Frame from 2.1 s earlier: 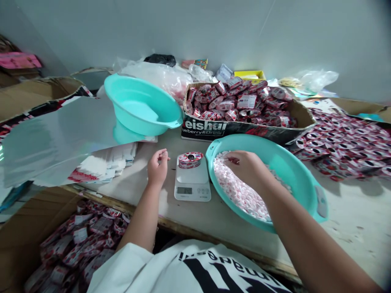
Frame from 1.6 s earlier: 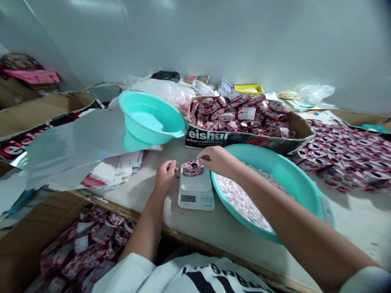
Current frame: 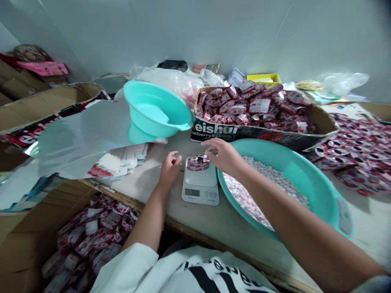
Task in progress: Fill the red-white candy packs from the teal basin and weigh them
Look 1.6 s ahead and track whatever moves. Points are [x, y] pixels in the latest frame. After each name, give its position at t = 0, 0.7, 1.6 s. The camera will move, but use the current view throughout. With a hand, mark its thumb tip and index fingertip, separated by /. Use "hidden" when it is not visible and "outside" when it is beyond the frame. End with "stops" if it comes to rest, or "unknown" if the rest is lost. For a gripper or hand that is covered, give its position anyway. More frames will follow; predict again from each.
right hand: [208, 152]/[200, 146] [203, 156]/[196, 158] [204, 168]/[188, 159]

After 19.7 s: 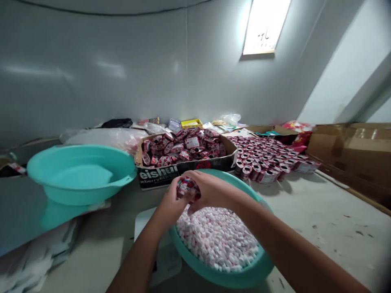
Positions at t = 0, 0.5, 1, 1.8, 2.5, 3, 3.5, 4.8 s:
red-white candy pack: [188, 189] [187, 196] [190, 204] [187, 201] [188, 198] [185, 196] [182, 196] [180, 195]
left hand: [187, 189]/[182, 178] [183, 201]/[186, 191] [184, 210]/[186, 200] [186, 209]/[181, 202] [188, 209]/[185, 191] [183, 204]/[187, 190] [183, 201]/[186, 189] [184, 199]/[179, 180]
right hand: [189, 213]/[182, 179] [214, 236]/[194, 197] [209, 226]/[205, 213] [194, 200]/[188, 189] [203, 191]/[199, 184] [199, 218]/[196, 209] [196, 194]/[195, 189] [192, 169]/[187, 170]

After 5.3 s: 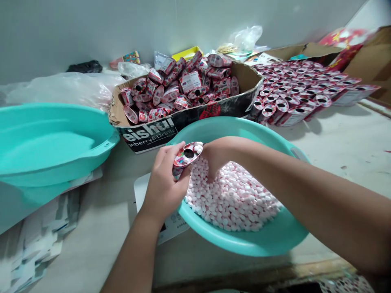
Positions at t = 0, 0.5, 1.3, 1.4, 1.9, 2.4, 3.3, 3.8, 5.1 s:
red-white candy pack: [186, 157] [188, 158] [182, 160] stops
left hand: [186, 166]/[187, 144] [188, 167]/[189, 146] [189, 163]/[185, 144] [189, 163]/[184, 145] [189, 163]/[185, 147] [189, 161]/[179, 143] stops
right hand: [215, 183]/[193, 161] [209, 164]/[208, 161] [182, 143]/[185, 140] [181, 141]/[185, 139] [176, 147]/[178, 147] [200, 136]/[200, 139] [197, 142]/[195, 146] [193, 145]/[188, 149] [191, 145]/[183, 148]

